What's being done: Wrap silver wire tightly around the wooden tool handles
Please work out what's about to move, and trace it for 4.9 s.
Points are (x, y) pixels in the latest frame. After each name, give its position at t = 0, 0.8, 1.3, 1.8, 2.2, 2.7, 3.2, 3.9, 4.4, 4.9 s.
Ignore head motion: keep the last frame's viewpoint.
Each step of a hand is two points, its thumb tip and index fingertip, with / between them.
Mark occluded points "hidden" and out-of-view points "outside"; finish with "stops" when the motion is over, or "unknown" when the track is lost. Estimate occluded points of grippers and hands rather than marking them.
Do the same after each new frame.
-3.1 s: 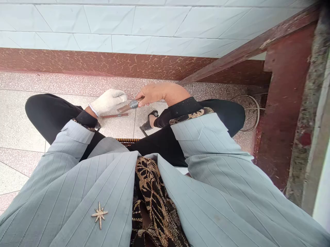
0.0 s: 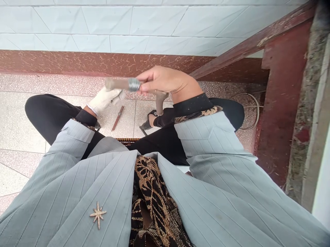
thick crooked wooden handle with silver wire coil: (139, 85) (137, 105) (152, 59) (143, 82) (137, 96) (137, 94) (139, 85) (139, 105) (146, 67) (139, 100)
short reddish-brown wooden handle with silver wire: (118, 118) (121, 119) (120, 119) (122, 117) (121, 116) (123, 113) (122, 114) (116, 112) (127, 111) (119, 110)
left hand: (123, 88)/(121, 97) (124, 101)/(121, 104) (127, 98)/(123, 104) (123, 97)/(121, 102) (120, 89)/(117, 94) (122, 96)/(120, 102) (120, 88)/(117, 94) (122, 93)/(120, 98) (128, 101)/(125, 107) (120, 93)/(119, 98)
right hand: (135, 92)/(132, 93) (139, 108)/(140, 109) (143, 57)/(147, 65) unknown

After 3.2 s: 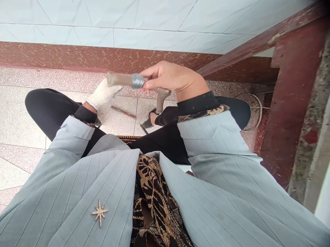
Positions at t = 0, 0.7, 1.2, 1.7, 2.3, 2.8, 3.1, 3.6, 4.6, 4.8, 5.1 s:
thick crooked wooden handle with silver wire coil: (143, 82) (141, 103) (151, 63) (141, 98) (143, 74) (145, 81) (150, 61) (146, 79) (139, 104) (142, 78) (140, 65)
short reddish-brown wooden handle with silver wire: (124, 112) (118, 109) (129, 108) (120, 108) (125, 105) (124, 104) (123, 103) (120, 102) (114, 106) (115, 104) (116, 99)
left hand: (122, 85)/(119, 91) (124, 90)/(122, 95) (131, 98)/(127, 105) (123, 90)/(121, 95) (130, 96)/(126, 102) (126, 89)/(124, 95) (129, 94)/(127, 100) (129, 85)/(125, 94) (122, 93)/(119, 97) unknown
right hand: (139, 91)/(137, 90) (144, 105)/(140, 107) (142, 70)/(144, 72) (143, 101)/(140, 103) (140, 82)/(141, 82) (142, 88)/(140, 88) (140, 67)/(146, 68) (143, 88)/(141, 89) (142, 107)/(138, 108) (140, 88)/(133, 88) (138, 73)/(138, 75)

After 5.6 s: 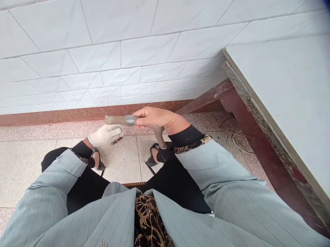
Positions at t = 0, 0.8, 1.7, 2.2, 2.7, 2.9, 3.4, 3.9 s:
thick crooked wooden handle with silver wire coil: (135, 121) (141, 121) (134, 126) (135, 123) (129, 112) (131, 114) (129, 124) (134, 111)
short reddish-brown wooden handle with silver wire: (117, 140) (116, 147) (117, 143) (117, 139) (114, 141) (115, 144) (119, 140) hidden
left hand: (124, 131)/(121, 136) (120, 126)/(120, 132) (122, 128)/(120, 133) (119, 129)/(117, 133) (121, 127)/(120, 132) (120, 132)/(120, 136) (116, 121)/(116, 116) (127, 139)/(132, 124)
right hand: (132, 129)/(133, 129) (138, 126)/(135, 127) (130, 133)/(129, 132) (136, 127)/(138, 129) (126, 114)/(124, 115) (129, 120)/(130, 119) (127, 130)/(121, 128) (139, 112)/(123, 112)

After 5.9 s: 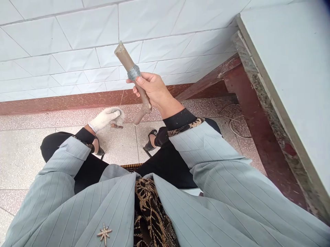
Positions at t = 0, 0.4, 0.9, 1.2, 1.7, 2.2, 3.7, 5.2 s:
thick crooked wooden handle with silver wire coil: (137, 80) (136, 124) (136, 83) (134, 102) (131, 98) (134, 118) (134, 89) (144, 75)
short reddish-brown wooden handle with silver wire: (117, 126) (111, 129) (118, 125) (116, 134) (117, 136) (117, 138) (117, 125) (114, 122)
left hand: (124, 114)/(123, 119) (118, 114)/(117, 117) (126, 122)/(123, 127) (121, 115)/(119, 121) (119, 111)/(119, 116) (122, 119)/(120, 122) (122, 120)/(119, 124) (107, 96)/(116, 108)
right hand: (131, 73)/(130, 81) (141, 125)/(140, 127) (127, 86)/(128, 88) (130, 106)/(132, 103) (123, 102)/(126, 102) (137, 120)/(137, 121) (130, 94)/(131, 94) (141, 73)/(139, 81)

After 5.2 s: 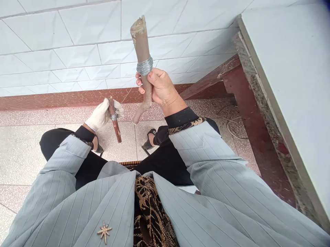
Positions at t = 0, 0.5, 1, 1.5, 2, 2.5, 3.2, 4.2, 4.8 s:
thick crooked wooden handle with silver wire coil: (145, 73) (146, 75) (124, 100) (132, 87) (169, 58) (180, 54) (172, 60) (145, 77) (136, 91)
short reddish-brown wooden handle with silver wire: (114, 119) (110, 121) (116, 122) (121, 123) (120, 116) (111, 117) (109, 119) hidden (110, 128)
left hand: (108, 93)/(117, 106) (100, 91)/(113, 101) (124, 108)/(125, 104) (120, 127)/(122, 123) (123, 125)/(127, 113) (108, 101)/(111, 100) (109, 102)/(116, 102) unknown
right hand: (143, 71)/(141, 79) (146, 71)/(140, 81) (122, 100)/(122, 103) (133, 86)/(128, 93) (169, 48)/(163, 55) (181, 41)/(158, 56) (173, 50)/(170, 57) (143, 79)/(140, 82) (131, 89)/(133, 95)

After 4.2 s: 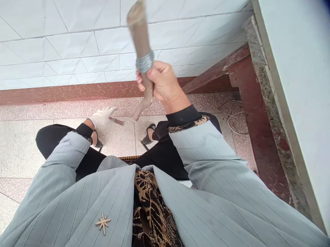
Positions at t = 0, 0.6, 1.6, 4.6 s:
thick crooked wooden handle with silver wire coil: (146, 69) (137, 84) (132, 114) (187, 57)
right hand: (143, 70)/(141, 74) (130, 82)/(133, 88) (133, 116)/(135, 116) (185, 48)/(157, 69)

